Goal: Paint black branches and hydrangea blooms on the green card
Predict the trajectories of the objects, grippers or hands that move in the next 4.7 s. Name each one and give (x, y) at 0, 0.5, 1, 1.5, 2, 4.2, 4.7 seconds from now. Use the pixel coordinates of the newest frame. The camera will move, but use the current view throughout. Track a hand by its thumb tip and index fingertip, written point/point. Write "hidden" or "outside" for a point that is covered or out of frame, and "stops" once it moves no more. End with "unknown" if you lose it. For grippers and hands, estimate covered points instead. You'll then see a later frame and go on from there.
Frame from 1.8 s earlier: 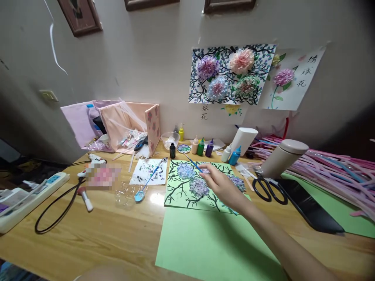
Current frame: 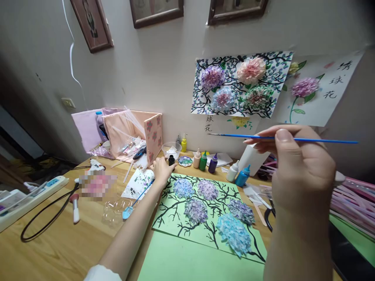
thin blue paintbrush: (282, 139) (237, 144) (224, 158) (220, 154) (219, 153) (229, 172) (229, 173)
small black paint bottle: (171, 161) (172, 152) (167, 161) (167, 162) (169, 163) (176, 160) (180, 161)
left hand: (175, 163)/(167, 159) (176, 157)/(172, 153) (176, 173)/(176, 166) (176, 175)/(175, 169) (177, 177)/(175, 170) (173, 166)/(171, 157) (176, 166)/(174, 158)
right hand: (280, 131)/(262, 136) (235, 138)/(222, 145) (219, 149)/(206, 160) (213, 147)/(200, 157) (214, 146)/(201, 156) (229, 170)/(226, 175) (227, 171)/(224, 176)

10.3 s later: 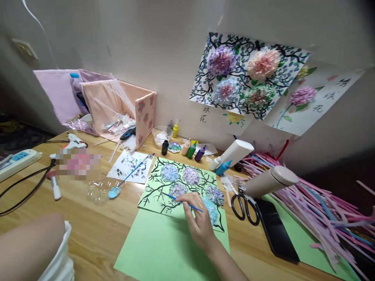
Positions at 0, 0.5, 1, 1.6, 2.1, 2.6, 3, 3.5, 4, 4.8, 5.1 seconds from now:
thin blue paintbrush: (183, 202) (177, 212) (148, 214) (145, 214) (174, 143) (173, 138) (171, 139) (179, 177) (173, 212) (168, 215) (168, 215)
right hand: (185, 204)/(176, 203) (176, 212)/(171, 209) (161, 229)/(152, 225) (140, 233)/(146, 243) (182, 148)/(179, 144) (173, 139)/(171, 139) (171, 139)/(169, 139) (185, 174)/(181, 174) (177, 218)/(172, 216) (173, 221)/(165, 218) (173, 222)/(167, 220)

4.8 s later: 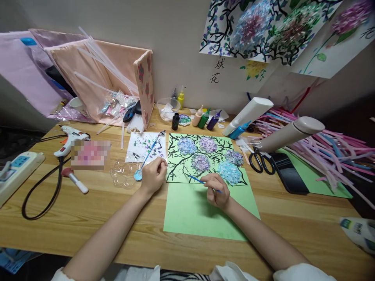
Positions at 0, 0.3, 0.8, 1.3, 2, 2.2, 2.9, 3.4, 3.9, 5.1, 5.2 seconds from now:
thin blue paintbrush: (203, 183) (204, 184) (204, 188) (202, 187) (203, 176) (205, 176) (193, 105) (183, 107) (191, 106) (211, 176) (211, 177)
right hand: (209, 187)/(204, 187) (210, 188)/(206, 188) (210, 191)/(205, 192) (212, 190)/(207, 190) (212, 175)/(208, 176) (213, 174)/(209, 175) (204, 101)/(199, 105) (187, 103)/(184, 106) (199, 101)/(193, 104) (217, 174)/(212, 178) (217, 176)/(212, 180)

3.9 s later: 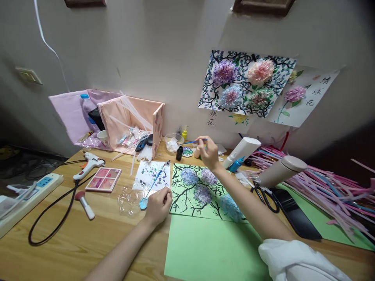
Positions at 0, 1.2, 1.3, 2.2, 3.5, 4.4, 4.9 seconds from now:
thin blue paintbrush: (194, 142) (213, 205) (213, 206) (207, 224) (206, 216) (188, 141) (191, 141)
right hand: (200, 140)/(196, 142) (218, 203)/(214, 207) (219, 205)/(214, 209) (209, 229)/(205, 232) (213, 228)/(208, 229) (191, 140)/(189, 143) (195, 140)/(192, 142)

